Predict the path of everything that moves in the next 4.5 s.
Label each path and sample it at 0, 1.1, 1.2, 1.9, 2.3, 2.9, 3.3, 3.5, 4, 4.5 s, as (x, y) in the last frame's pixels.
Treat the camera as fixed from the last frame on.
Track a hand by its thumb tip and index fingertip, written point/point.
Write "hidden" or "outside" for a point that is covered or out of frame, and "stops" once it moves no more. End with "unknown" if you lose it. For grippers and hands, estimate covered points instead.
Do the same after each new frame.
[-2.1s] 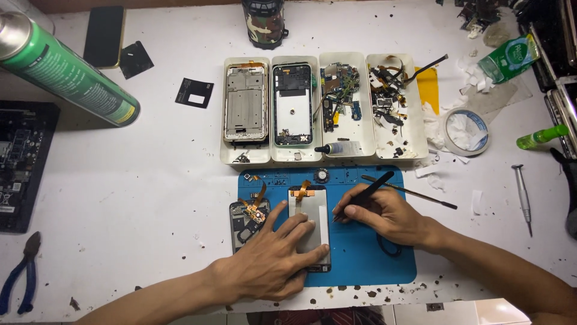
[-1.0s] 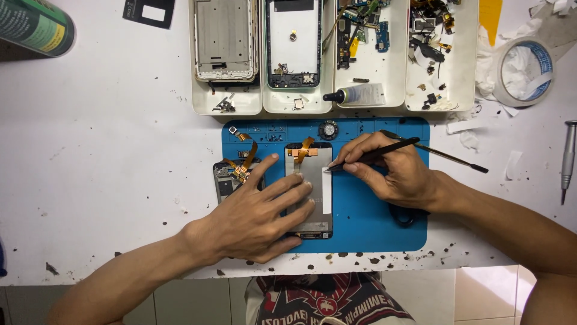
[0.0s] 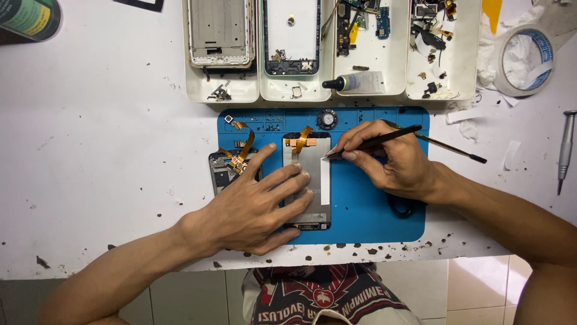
black tweezers: (374, 143) (374, 142) (373, 142) (374, 140) (374, 142) (382, 130) (376, 141) (379, 137) (400, 111) (394, 135)
left hand: (301, 235)/(309, 196) (300, 235)/(309, 196) (301, 234)/(309, 196) (300, 236)/(310, 197) (300, 236)/(310, 197) (300, 236)/(309, 198) (300, 237)/(309, 197) (300, 237)/(309, 198) (302, 242)/(313, 203) (299, 238)/(312, 184)
right hand: (346, 155)/(349, 145) (344, 155)/(347, 145) (344, 154)/(347, 145) (345, 155)/(349, 146) (346, 153)/(348, 144) (355, 144)/(358, 133) (347, 152)/(354, 144) (349, 149)/(356, 141) (372, 126)/(374, 116) (360, 155)/(361, 135)

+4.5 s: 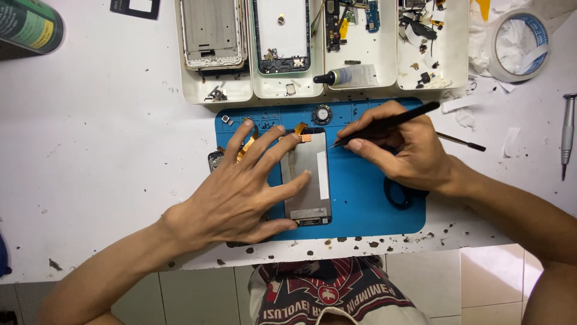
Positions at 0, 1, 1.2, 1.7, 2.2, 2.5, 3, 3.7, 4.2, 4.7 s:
black tweezers: (386, 125) (382, 154) (381, 155) (378, 161) (378, 168) (377, 166) (382, 154) (370, 166) stops
left hand: (298, 231)/(308, 177) (308, 219)/(312, 167) (308, 221)/(321, 165) (309, 222)/(320, 165) (309, 223)/(320, 165) (310, 222)/(320, 165) (309, 221)/(316, 168) (311, 219)/(312, 170) stops
right hand: (353, 146)/(353, 126) (347, 161)/(350, 152) (346, 159)/(349, 155) (345, 165)/(347, 158) (347, 169)/(345, 162) (346, 166)/(345, 161) (349, 162)/(353, 152) (341, 173)/(342, 164) stops

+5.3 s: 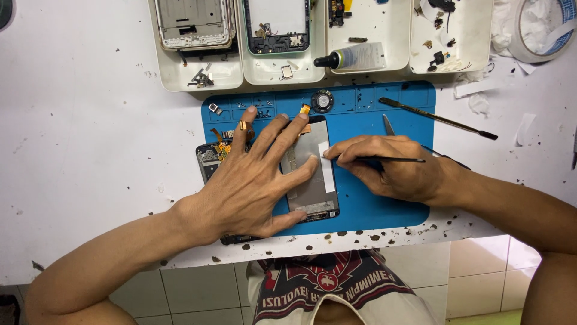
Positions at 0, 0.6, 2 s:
black tweezers: (377, 158) (377, 161) (380, 138)
right hand: (342, 168)/(344, 157) (344, 167)/(345, 159) (343, 151)/(351, 139)

